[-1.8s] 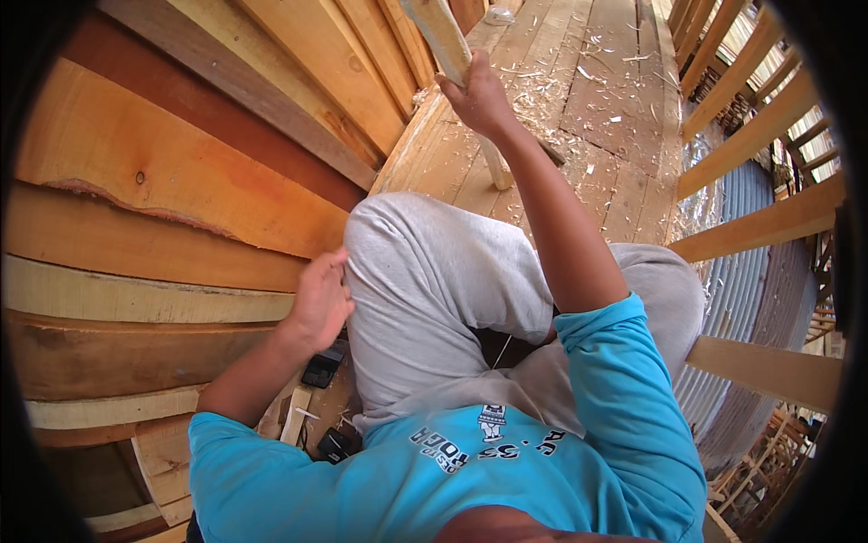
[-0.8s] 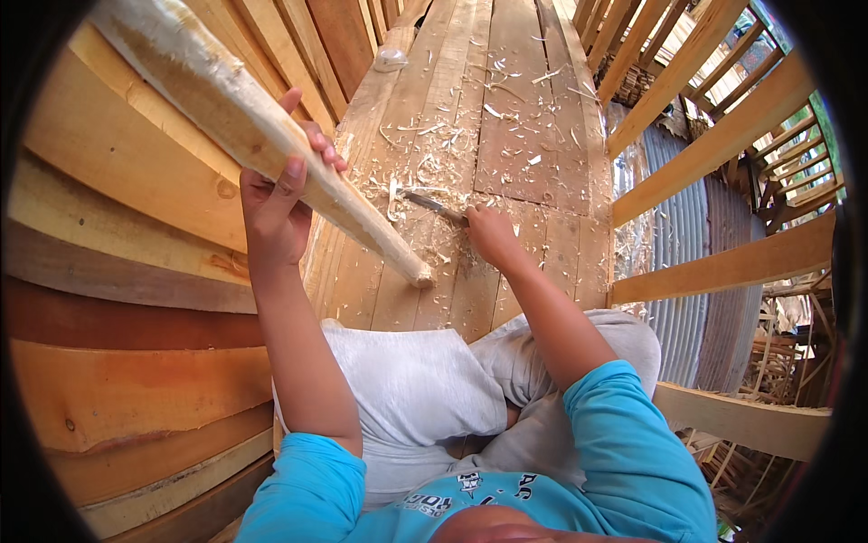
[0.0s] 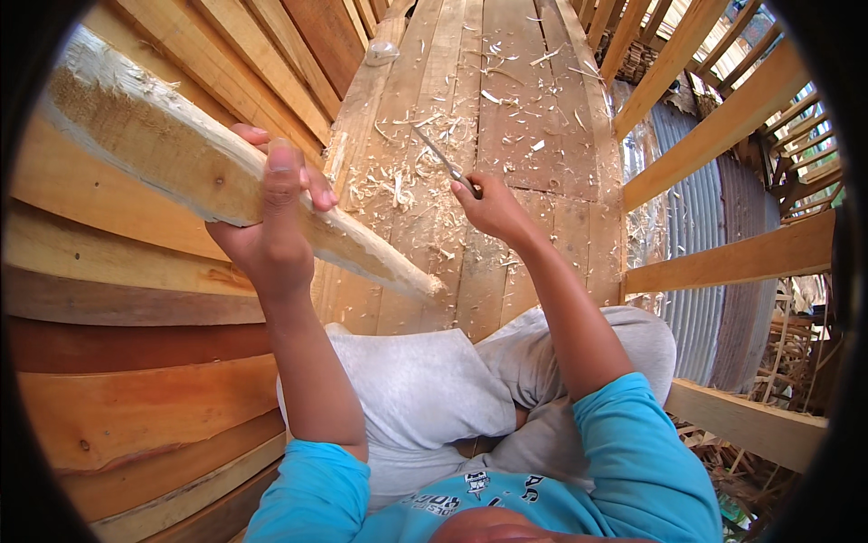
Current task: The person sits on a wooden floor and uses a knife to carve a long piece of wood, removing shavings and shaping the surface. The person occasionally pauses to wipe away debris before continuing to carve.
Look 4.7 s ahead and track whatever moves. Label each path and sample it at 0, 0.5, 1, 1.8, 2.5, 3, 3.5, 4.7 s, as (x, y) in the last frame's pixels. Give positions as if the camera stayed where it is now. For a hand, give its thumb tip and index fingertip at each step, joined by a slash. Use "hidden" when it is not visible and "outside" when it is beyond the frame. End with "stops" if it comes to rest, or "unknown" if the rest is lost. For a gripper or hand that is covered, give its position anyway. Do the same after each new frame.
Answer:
long pale piece of wood: (237, 176) (222, 205) (220, 172) (237, 183) (239, 203) (248, 199) (230, 219) (254, 196)
knife with dark handle: (445, 162) (430, 168) (409, 222) (407, 203) (391, 211) (415, 210) (392, 220) (441, 222)
left hand: (285, 143)/(264, 135) (258, 152)/(230, 140) (253, 156)/(255, 134) (307, 169)/(290, 153) (301, 204)/(287, 174) (298, 207)/(286, 174) (314, 223)/(297, 187) (325, 222)/(307, 183)
right hand: (461, 185)/(465, 195) (445, 190)/(450, 213) (414, 224)/(415, 243) (428, 222)/(423, 254) (417, 216)/(416, 243) (426, 219)/(424, 242) (415, 212)/(421, 239) (432, 224)/(441, 242)

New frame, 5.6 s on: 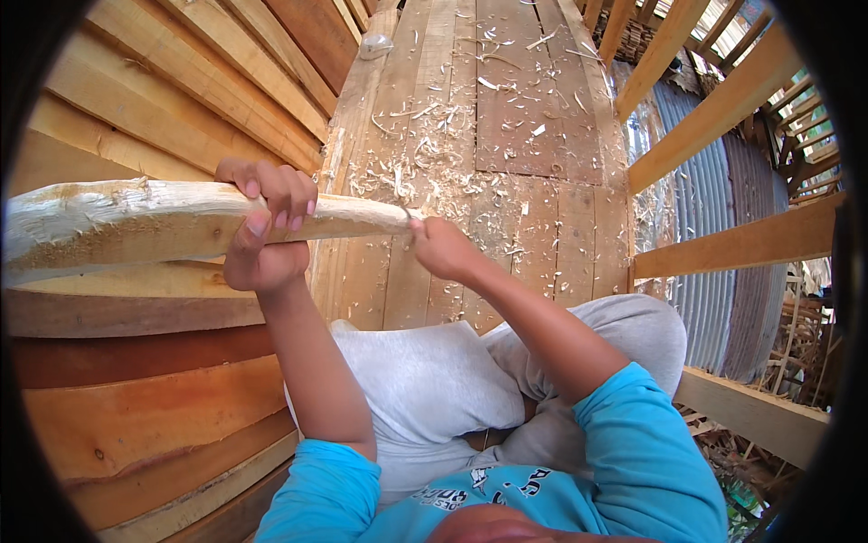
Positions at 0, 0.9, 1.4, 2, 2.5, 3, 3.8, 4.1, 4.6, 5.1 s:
long pale piece of wood: (217, 217) (217, 218) (212, 221) (219, 222) (221, 222) (223, 225) (217, 220) (215, 206) (210, 189) (215, 234)
knife with dark handle: (406, 209) (405, 212) (405, 214) (416, 212) (426, 202) (419, 210) (446, 155) (415, 185) (406, 187) (398, 218)
left hand: (256, 222)/(249, 192) (240, 217)/(235, 189) (242, 222)/(237, 194) (249, 226)/(243, 196) (249, 229)/(243, 199) (256, 237)/(248, 204) (245, 220)/(239, 193) (229, 221)/(232, 141) (197, 235)/(230, 149) (236, 206)/(238, 195)
right hand: (409, 222)/(423, 241) (407, 220)/(417, 246) (408, 224)/(424, 247) (436, 225)/(453, 230) (440, 219)/(447, 227) (427, 214)/(448, 240) (447, 177)/(456, 197) (428, 198)/(442, 205) (424, 200)/(425, 220) (420, 213)/(429, 237)

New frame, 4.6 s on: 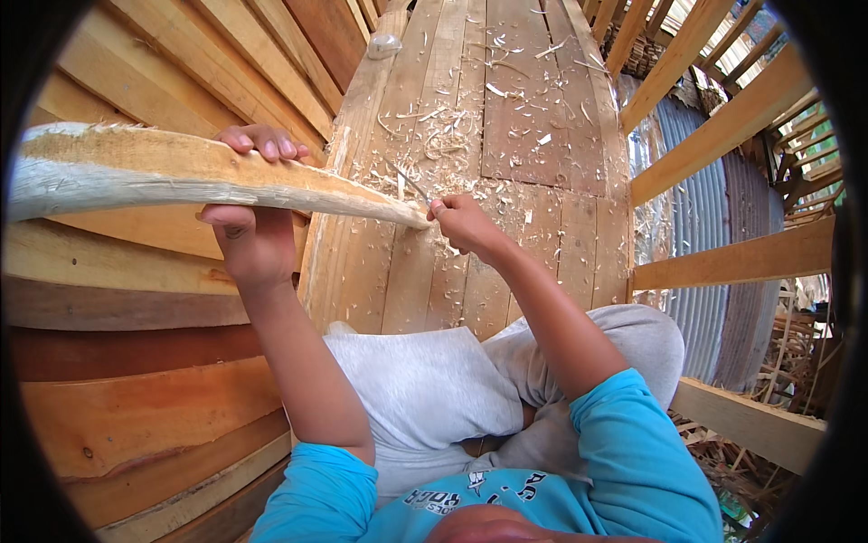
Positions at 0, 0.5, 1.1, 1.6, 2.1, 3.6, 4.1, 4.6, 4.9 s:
long pale piece of wood: (224, 172) (228, 222) (215, 208) (224, 198) (201, 203) (188, 204) (193, 199) (172, 206) (197, 192)
knife with dark handle: (416, 187) (407, 218) (369, 203) (385, 192) (396, 210) (370, 209) (355, 193) (341, 199) (392, 207)
left hand: (207, 221)/(246, 131) (256, 191)/(254, 180) (230, 154)/(262, 187) (237, 144)/(264, 177) (214, 159)/(235, 174) (196, 181)/(224, 182) (195, 165)/(224, 175) (185, 168)/(210, 179) (237, 153)/(253, 169)
right hand: (434, 202)/(433, 222) (429, 215)/(437, 240) (411, 212)/(414, 246) (419, 211)/(419, 245) (419, 219)/(422, 246) (394, 221)/(401, 249) (380, 222)/(393, 257) (376, 224)/(395, 255) (405, 218)/(411, 248)

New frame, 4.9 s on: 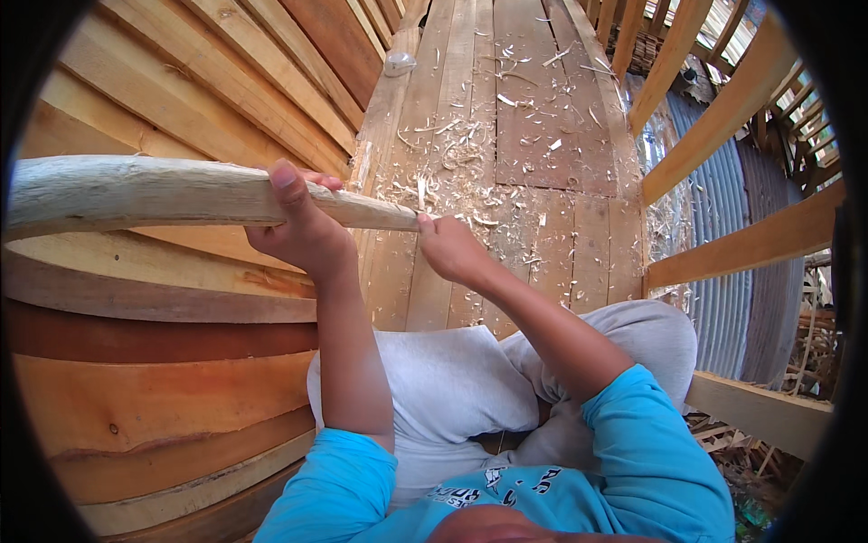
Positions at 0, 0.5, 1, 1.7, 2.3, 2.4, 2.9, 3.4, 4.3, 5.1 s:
long pale piece of wood: (237, 193) (236, 201) (259, 189) (248, 200) (258, 200) (263, 203) (239, 204) (247, 206) (248, 220) (256, 225)
knife with dark handle: (414, 212) (374, 193) (454, 214) (387, 193) (408, 203) (391, 184) (397, 207) (425, 210) (434, 213) (400, 193)
left hand: (272, 160)/(285, 175) (262, 164)/(270, 178) (279, 140)/(269, 159) (270, 183)/(267, 174) (320, 193)/(304, 173) (312, 196)/(299, 176) (284, 200)/(278, 184) (289, 205)/(284, 182) (278, 235)/(282, 205) (286, 234)/(289, 204)
right hand: (425, 221)/(432, 250) (399, 218)/(412, 252) (460, 221)/(462, 250) (410, 216)/(424, 248) (424, 208)/(431, 240) (415, 206)/(424, 242) (410, 215)/(425, 243) (439, 217)/(448, 242) stops

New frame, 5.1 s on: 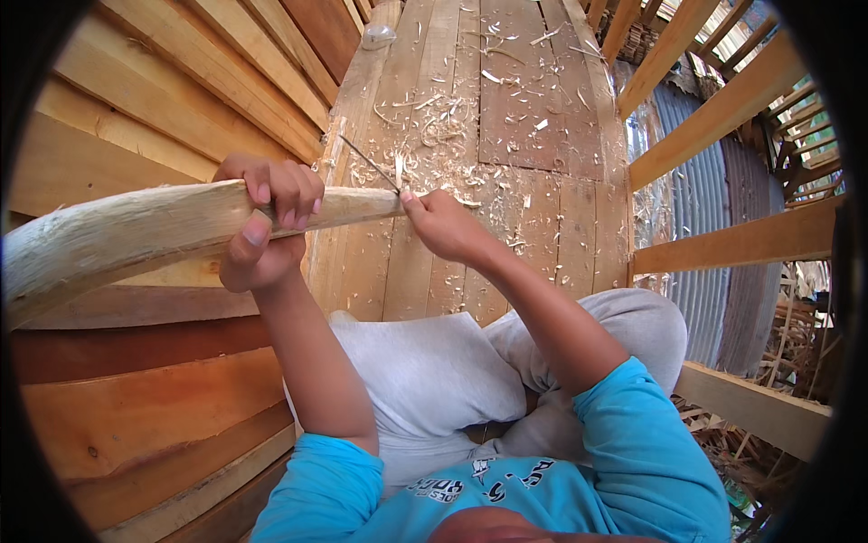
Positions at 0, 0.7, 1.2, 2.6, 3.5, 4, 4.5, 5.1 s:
long pale piece of wood: (220, 216) (230, 202) (231, 190) (214, 223) (201, 218) (170, 219) (185, 226) (183, 217)
knife with dark handle: (380, 171) (390, 192) (428, 191) (360, 182) (416, 193) (378, 188) (391, 198) (411, 191)
left hand: (255, 226)/(258, 188) (250, 209)/(251, 171) (251, 195)/(248, 163) (240, 240)/(250, 198) (160, 165)/(178, 181) (183, 152)/(191, 176) (215, 147)/(221, 181) (189, 149)/(204, 176)
right hand: (421, 196)/(432, 226) (414, 193)/(430, 229) (429, 196)/(439, 230) (398, 201)/(422, 238) (432, 187)/(438, 217) (415, 202)/(422, 230) (415, 205)/(417, 223) (430, 204)/(436, 222)

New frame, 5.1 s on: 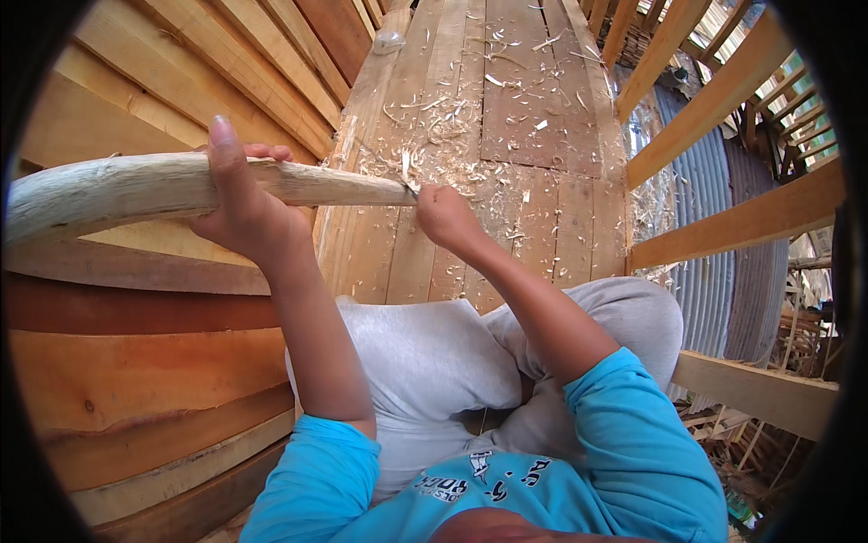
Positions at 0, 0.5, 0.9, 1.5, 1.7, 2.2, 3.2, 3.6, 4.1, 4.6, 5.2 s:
long pale piece of wood: (208, 182) (202, 178) (206, 173) (237, 181) (236, 177) (228, 180) (238, 193) (221, 206) (220, 209) (241, 187) (240, 227)
knife with dark handle: (407, 186) (417, 183) (448, 199) (411, 190) (423, 191) (392, 188) (420, 186) (401, 185) (363, 189) (411, 180) (379, 193)
left hand: (218, 125)/(227, 152) (208, 124)/(223, 156) (218, 119)/(231, 144) (196, 123)/(202, 149) (201, 126)/(205, 148) (204, 146)/(197, 119) (287, 167)/(245, 157) (258, 168)/(224, 175) (259, 169)/(226, 177) (280, 174)/(242, 161) (304, 251)/(258, 216)
right hand: (424, 197)/(431, 215) (436, 188)/(436, 217) (449, 202)/(458, 212) (435, 203)/(441, 217) (433, 199)/(444, 217) (417, 192)/(424, 216) (434, 193)/(434, 222) (422, 186)/(421, 220) (396, 194)/(399, 228) (427, 179)/(427, 213) (406, 188)/(409, 213)

